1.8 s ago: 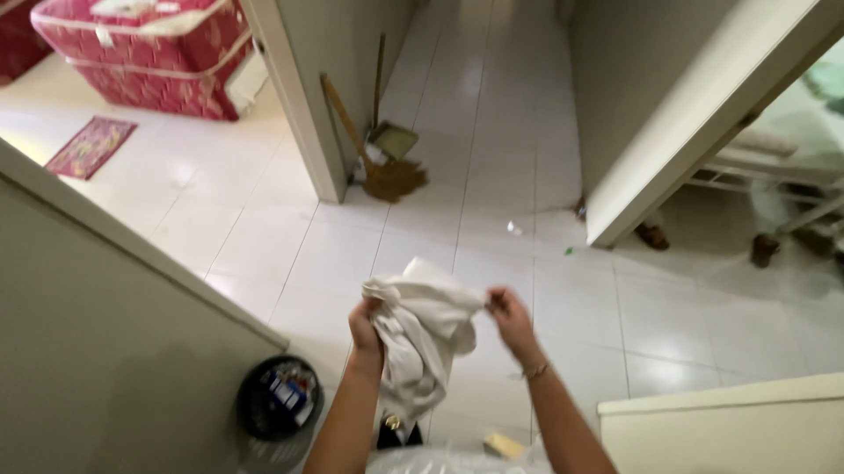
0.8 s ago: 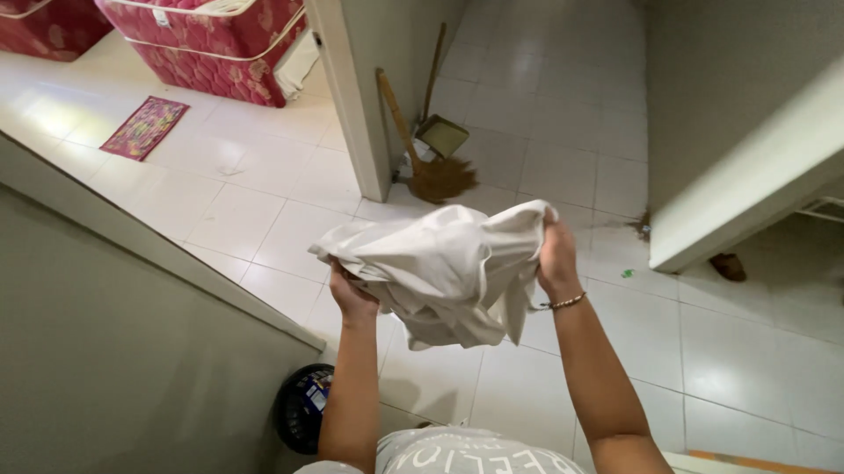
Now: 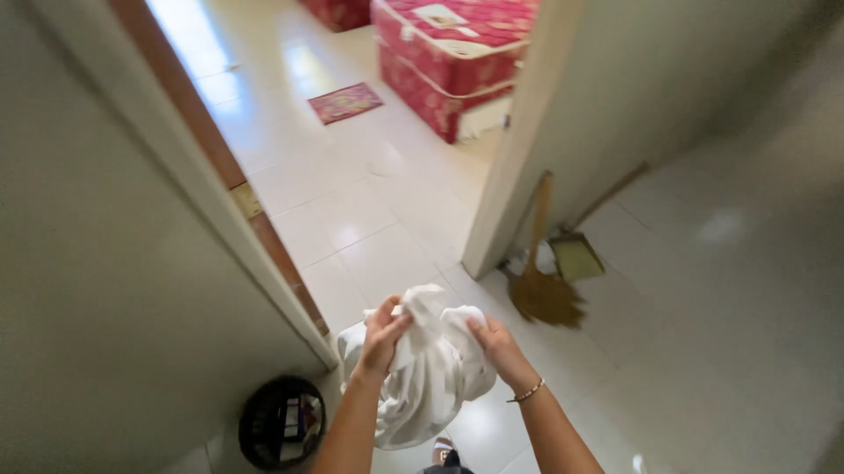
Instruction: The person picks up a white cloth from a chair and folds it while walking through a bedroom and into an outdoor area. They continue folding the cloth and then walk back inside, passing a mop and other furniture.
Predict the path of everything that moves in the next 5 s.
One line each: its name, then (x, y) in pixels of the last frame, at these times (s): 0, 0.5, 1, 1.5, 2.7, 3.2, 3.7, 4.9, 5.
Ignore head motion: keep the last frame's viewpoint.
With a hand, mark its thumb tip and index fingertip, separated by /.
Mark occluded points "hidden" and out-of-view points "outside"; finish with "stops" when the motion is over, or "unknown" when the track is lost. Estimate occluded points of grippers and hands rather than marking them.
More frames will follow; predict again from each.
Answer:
white cloth: (422, 366) (384, 425) outside outside outside outside outside outside outside
left hand: (399, 313)/(404, 299) (358, 407)/(352, 392) outside outside outside outside outside outside outside
right hand: (476, 318)/(462, 322) (351, 394)/(348, 389) outside outside outside outside outside outside outside

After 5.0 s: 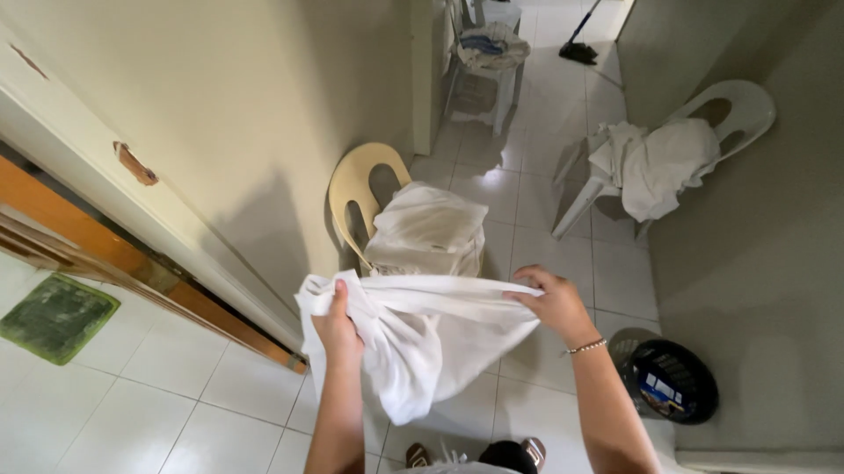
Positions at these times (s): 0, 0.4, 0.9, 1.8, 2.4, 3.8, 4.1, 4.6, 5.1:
white cloth: (415, 336) (386, 332) (365, 360) (499, 361) (672, 449) outside outside outside hidden
left hand: (343, 286)/(339, 279) (303, 296)/(300, 288) (293, 327)/(284, 319) (466, 326)/(463, 306) (673, 412)/(671, 394) outside outside outside unknown
right hand: (514, 292)/(517, 278) (506, 292)/(506, 281) (497, 278)/(501, 272) (650, 365)/(646, 337) (769, 473)/(765, 453) outside outside outside unknown

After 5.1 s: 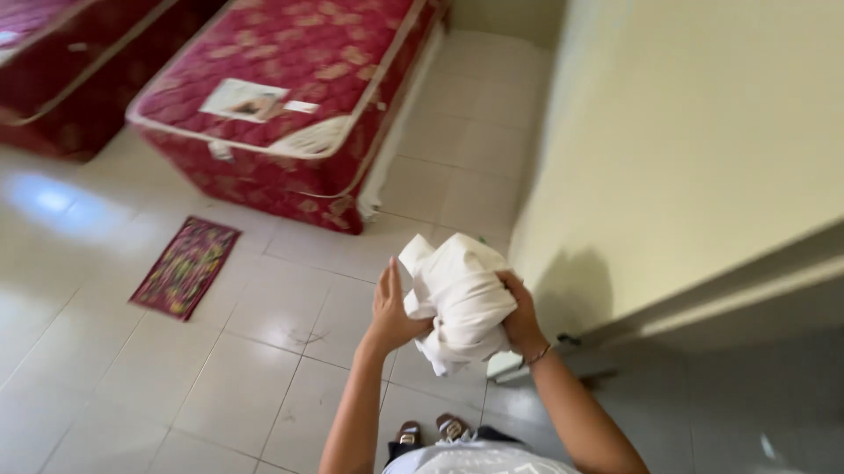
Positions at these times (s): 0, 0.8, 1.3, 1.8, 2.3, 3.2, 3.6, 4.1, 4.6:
white cloth: (458, 300) outside outside (578, 423) (415, 392) outside outside outside outside
left hand: (434, 324)/(389, 262) (594, 454)/(626, 430) outside/(678, 428) (536, 406)/(556, 340) (369, 401)/(366, 372) outside outside outside outside
right hand: (490, 299)/(488, 283) outside outside (636, 430)/(653, 394) (439, 393)/(430, 356) outside outside outside outside

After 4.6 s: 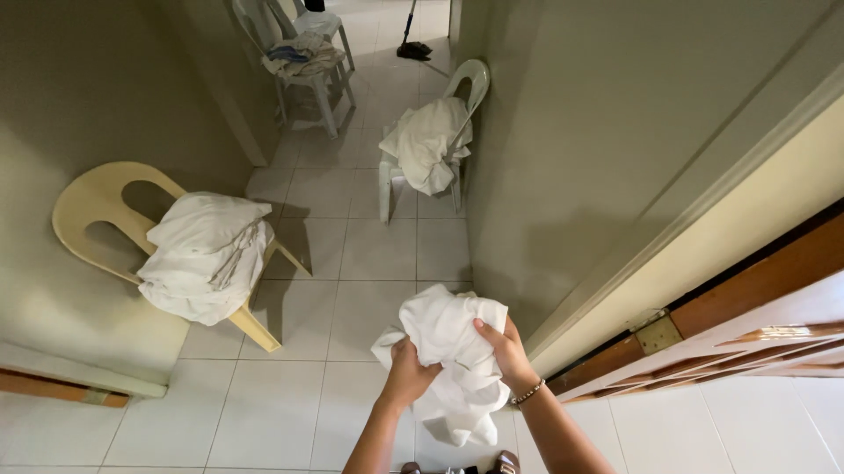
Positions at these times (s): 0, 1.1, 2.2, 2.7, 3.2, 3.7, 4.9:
white cloth: (451, 355) (366, 417) (340, 398) (330, 399) (328, 428) (367, 457) (334, 413)
left hand: (447, 370)/(431, 330) (339, 358)/(337, 332) (266, 335)/(283, 328) (222, 358)/(241, 351) (335, 377)/(334, 357) (345, 378)/(344, 372) (248, 350)/(252, 355)
right hand: (478, 320)/(473, 305) (437, 339)/(436, 319) (399, 366)/(377, 312) (400, 350)/(393, 300) (372, 320)/(371, 310) (338, 387)/(343, 376) (438, 362)/(434, 343)

